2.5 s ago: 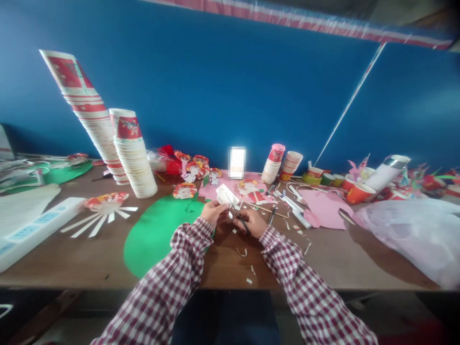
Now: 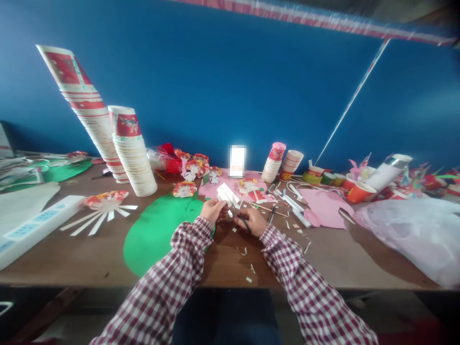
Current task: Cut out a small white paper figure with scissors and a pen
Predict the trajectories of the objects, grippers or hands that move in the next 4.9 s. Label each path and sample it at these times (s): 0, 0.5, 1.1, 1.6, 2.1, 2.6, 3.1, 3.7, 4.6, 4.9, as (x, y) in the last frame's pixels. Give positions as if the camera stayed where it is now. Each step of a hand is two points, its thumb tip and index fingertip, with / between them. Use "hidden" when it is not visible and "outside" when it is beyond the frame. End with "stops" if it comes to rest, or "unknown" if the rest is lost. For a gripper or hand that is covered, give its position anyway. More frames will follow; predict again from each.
left hand: (228, 201)/(227, 205) (227, 202)/(227, 206) (226, 202)/(227, 207) (227, 201)/(227, 205) (217, 190)/(222, 201) (213, 192)/(216, 196) unknown

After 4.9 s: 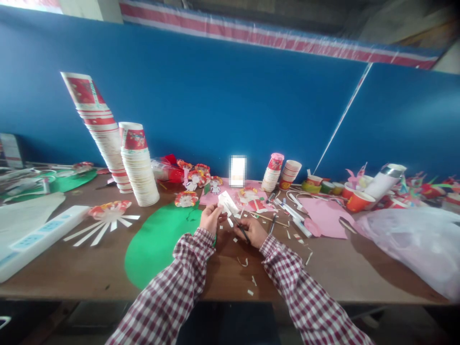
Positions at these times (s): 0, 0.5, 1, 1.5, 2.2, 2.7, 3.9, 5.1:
white paper cutout: (227, 203) (227, 203) (228, 204) (230, 201) (230, 200) (226, 200) (208, 195) (214, 196)
left hand: (224, 206)/(221, 206) (228, 209)/(223, 203) (229, 209)/(223, 203) (217, 200)/(216, 202) (217, 200)/(216, 204) (226, 206)/(220, 203) (212, 200)/(206, 203) (214, 200)/(211, 199)
right hand: (234, 231)/(234, 233) (234, 231)/(235, 234) (233, 232)/(234, 234) (234, 228)/(236, 231) (234, 228)/(236, 230) (232, 231)/(232, 231) (240, 224)/(249, 222) (245, 235)/(240, 223)

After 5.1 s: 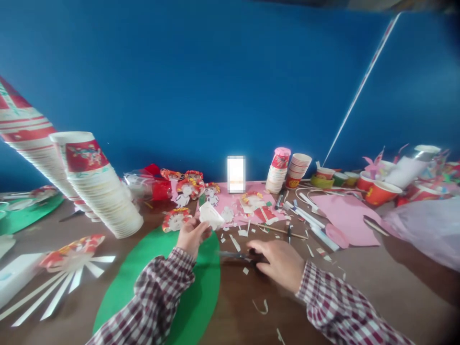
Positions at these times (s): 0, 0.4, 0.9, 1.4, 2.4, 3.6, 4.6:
white paper cutout: (211, 216) (213, 218) (224, 228) (232, 241) stops
black-handled scissors: (246, 257) (246, 261) (248, 268) stops
pen with black grip: (289, 234) (289, 234) (289, 234) (289, 234) (292, 251) (267, 231) (271, 233)
left hand: (212, 221)/(207, 219) (214, 222)/(208, 220) (223, 230)/(220, 227) (229, 243)/(225, 231) (224, 252)/(238, 245) (225, 253)/(239, 249) (223, 246)/(231, 246)
right hand: (258, 265)/(249, 248) (262, 269)/(259, 262) (263, 268)/(256, 259) (273, 263)/(269, 256) (290, 244)/(285, 243) (258, 226)/(258, 231) (255, 234)/(259, 235)

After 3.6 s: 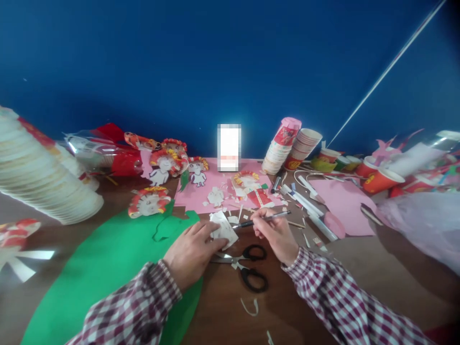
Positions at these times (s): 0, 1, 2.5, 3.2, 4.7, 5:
pen with black grip: (262, 219) (265, 221) (267, 226) (265, 226) (265, 230) (265, 229)
left hand: (211, 246)/(227, 241) (208, 238)/(219, 237) (212, 230)/(219, 223) (215, 235)/(223, 226) (214, 234)/(221, 225) (209, 229)/(217, 224)
right hand: (254, 217)/(253, 222) (249, 226)/(254, 227) (247, 230)/(244, 231) (247, 229)/(243, 229) (245, 231)/(238, 225) (245, 231)/(240, 226)

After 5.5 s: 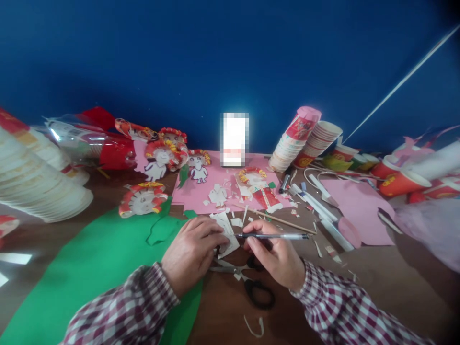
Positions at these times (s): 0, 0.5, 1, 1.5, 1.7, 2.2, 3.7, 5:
left hand: (213, 244)/(230, 241) (212, 245)/(229, 242) (211, 246)/(229, 240) (210, 241)/(224, 231) (206, 240)/(222, 230) (203, 238)/(220, 225) (208, 238)/(222, 226) (217, 241)/(224, 237)

